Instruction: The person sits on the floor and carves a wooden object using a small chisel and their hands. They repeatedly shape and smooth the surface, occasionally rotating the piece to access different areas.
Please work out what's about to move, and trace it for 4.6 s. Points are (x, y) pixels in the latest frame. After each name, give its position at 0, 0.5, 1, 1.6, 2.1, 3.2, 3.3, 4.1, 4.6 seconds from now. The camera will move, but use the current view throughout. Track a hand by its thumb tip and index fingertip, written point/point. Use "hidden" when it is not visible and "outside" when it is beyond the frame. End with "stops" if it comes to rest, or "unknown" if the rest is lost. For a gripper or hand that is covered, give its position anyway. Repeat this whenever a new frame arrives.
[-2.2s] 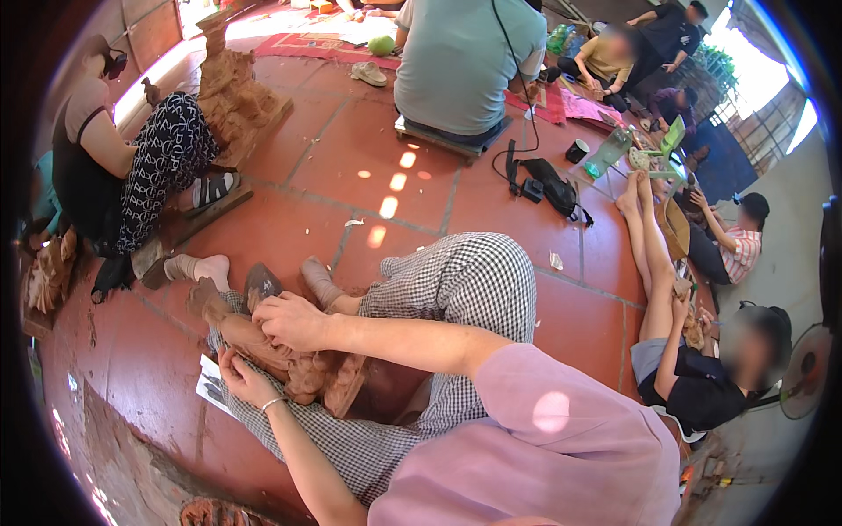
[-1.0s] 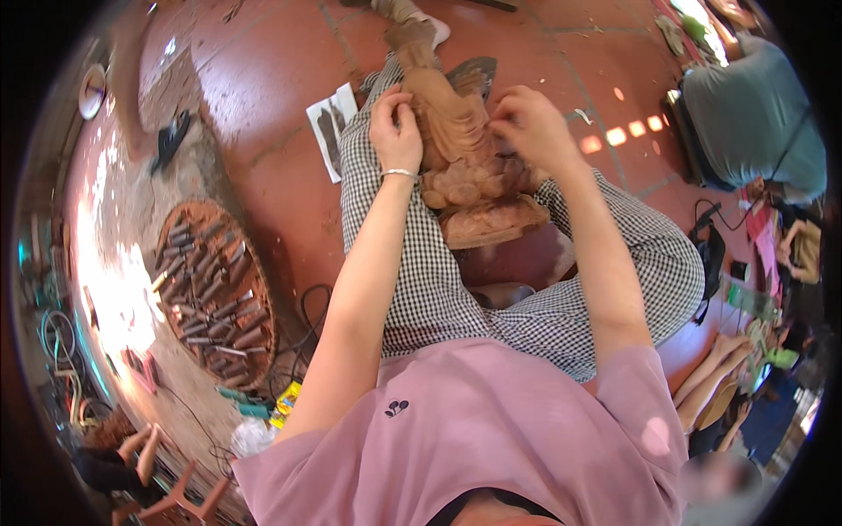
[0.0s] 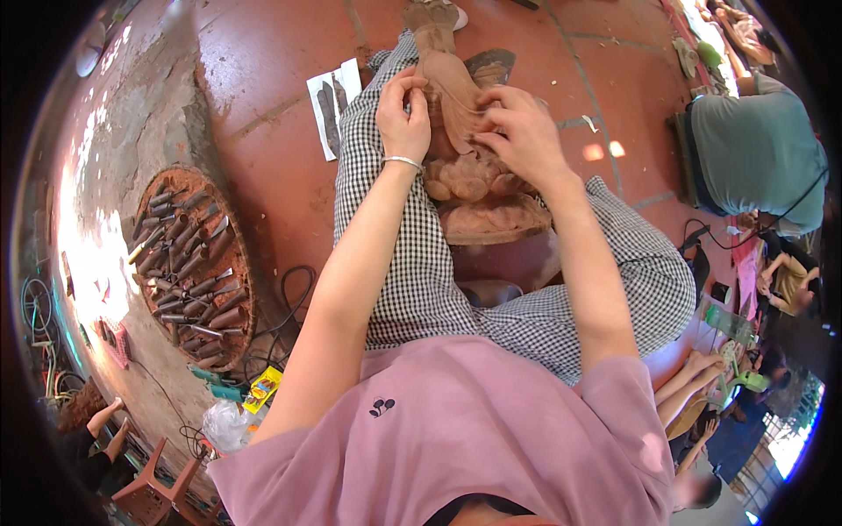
carved wooden statue: (460, 134) (455, 137) (444, 126) (444, 124) (444, 126) (440, 129) (444, 129) (460, 133) (473, 131)
small piece of sandpaper: (475, 135) hidden hidden hidden hidden hidden hidden (472, 135) (509, 129)
right hand: (483, 136)/(491, 130) (470, 144)/(477, 134) (446, 135)/(454, 124) (452, 141)/(460, 134) (463, 137)/(467, 125) (452, 142)/(457, 135) (456, 142)/(462, 135) (473, 140)/(476, 132) (512, 129)/(512, 125)

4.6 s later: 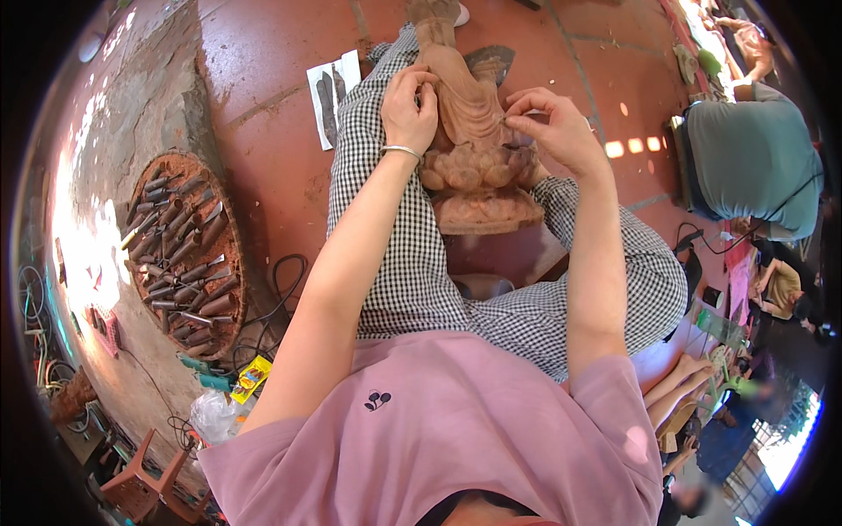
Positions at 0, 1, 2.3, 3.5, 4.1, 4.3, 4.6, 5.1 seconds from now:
carved wooden statue: (471, 124) (448, 119) (450, 123) (449, 120) (451, 116) (454, 126) (466, 119) (468, 125)
small piece of sandpaper: (507, 122) hidden hidden hidden hidden hidden (486, 134) (492, 140)
right hand: (509, 122)/(509, 119) (456, 132)/(466, 126) (465, 135)/(469, 130) (467, 138)/(470, 133) (463, 129)/(466, 126) (469, 130)/(471, 128) (491, 133)/(497, 130) (501, 137)/(505, 128)

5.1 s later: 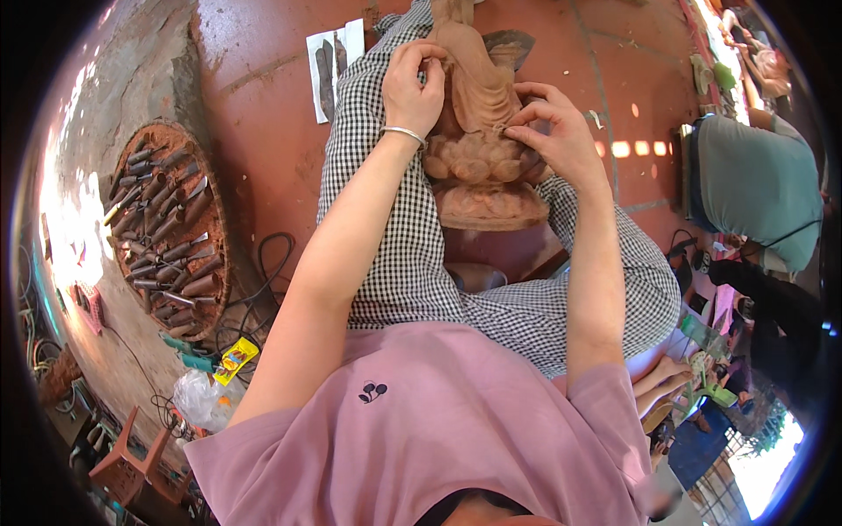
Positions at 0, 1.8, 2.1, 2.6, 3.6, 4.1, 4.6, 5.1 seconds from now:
small piece of sandpaper: (503, 129) (490, 112) (501, 128) (495, 129) (489, 113) (497, 126) (495, 123) (493, 119)
left hand: (436, 60)/(440, 55) (487, 124)/(482, 109) (493, 128)/(488, 121) (490, 129)/(485, 124) (482, 115)/(475, 106) (491, 126)/(488, 121) (491, 127)/(485, 127) (498, 114)/(491, 116)
right hand: (513, 127)/(518, 118) (525, 91)/(523, 88) (525, 92)/(525, 96) stops

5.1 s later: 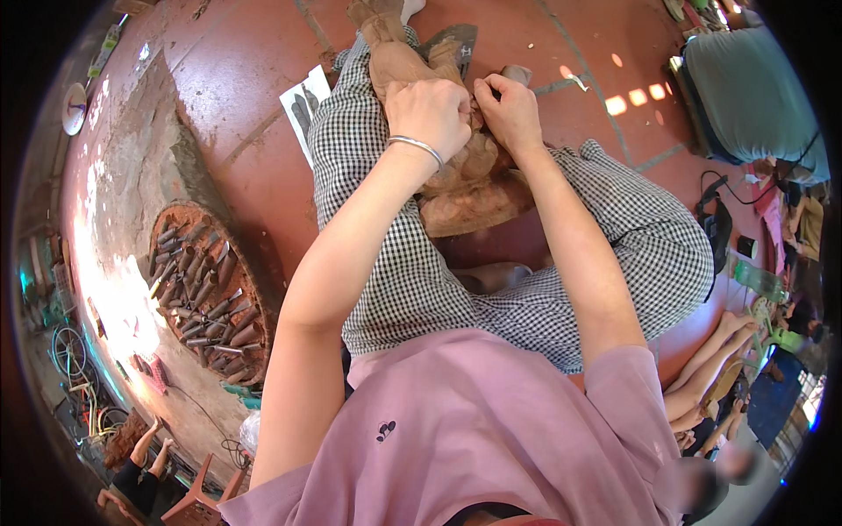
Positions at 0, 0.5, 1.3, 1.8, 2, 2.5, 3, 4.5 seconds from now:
small piece of sandpaper: (454, 121) (453, 118) (454, 116) hidden hidden hidden (439, 129) (442, 124)
left hand: (459, 114)/(453, 118) (446, 120)/(440, 114) (452, 114)/(445, 111) (447, 121)/(440, 119) (451, 118)/(444, 115) (452, 119)/(445, 118) (439, 127)/(429, 125) (440, 128)/(431, 126)

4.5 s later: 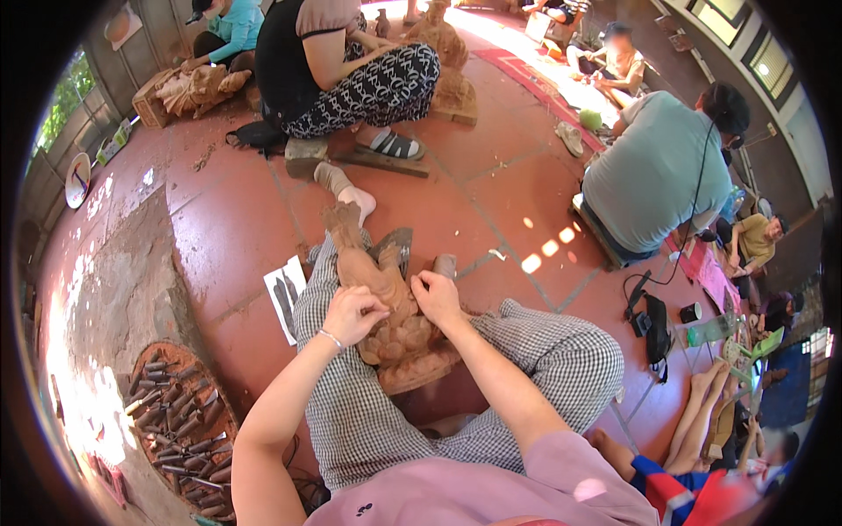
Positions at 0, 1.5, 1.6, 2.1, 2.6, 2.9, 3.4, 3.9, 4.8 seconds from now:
carved wooden statue: (387, 302) (387, 302) (388, 301) (383, 308) (383, 308) (383, 308) (383, 308) (383, 308) (391, 262)
small piece of sandpaper: (389, 310) hidden hidden (382, 300) (388, 322) (383, 313) (392, 305) (364, 286) hidden
left hand: (388, 313)/(382, 312) (392, 306)/(386, 304) (368, 312)/(365, 309) (378, 309)/(364, 293) (379, 319)/(374, 310) (382, 317)/(375, 308) (396, 317)/(383, 300) (369, 312)/(348, 287) (309, 398)/(310, 402)
right hand: (412, 277)/(417, 284) (418, 273)/(424, 283) (417, 272)/(421, 280) (378, 292)/(382, 289) (395, 326)/(397, 317) (384, 321)/(388, 315) (403, 304)/(400, 300) (369, 290)/(369, 285) (402, 256)/(401, 244)

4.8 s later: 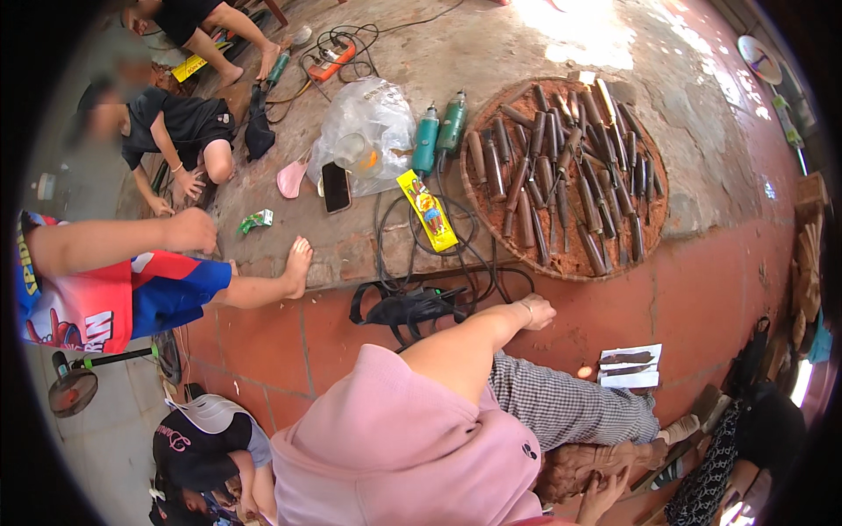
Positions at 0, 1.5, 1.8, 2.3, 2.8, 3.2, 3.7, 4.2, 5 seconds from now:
carved wooden statue: (603, 466) hidden hidden hidden (583, 460) stops
small piece of sandpaper: hidden hidden hidden hidden hidden (597, 486) (581, 472) (583, 473) (593, 464)
left hand: (547, 325)/(542, 320) (415, 231)/(409, 213) (413, 233)/(408, 216) (414, 231)/(410, 215) (397, 211)/(397, 208) (574, 293)/(590, 271) (641, 433)/(657, 430) (626, 449)/(635, 445) (629, 446)/(635, 446)
right hand: (600, 475)/(607, 478) (606, 458)/(635, 444) (606, 458)/(637, 445) (610, 455)/(633, 439) (597, 462)/(611, 447) (595, 484)/(593, 484) (578, 473)/(580, 482) (583, 472)/(584, 482) (590, 467)/(592, 476)

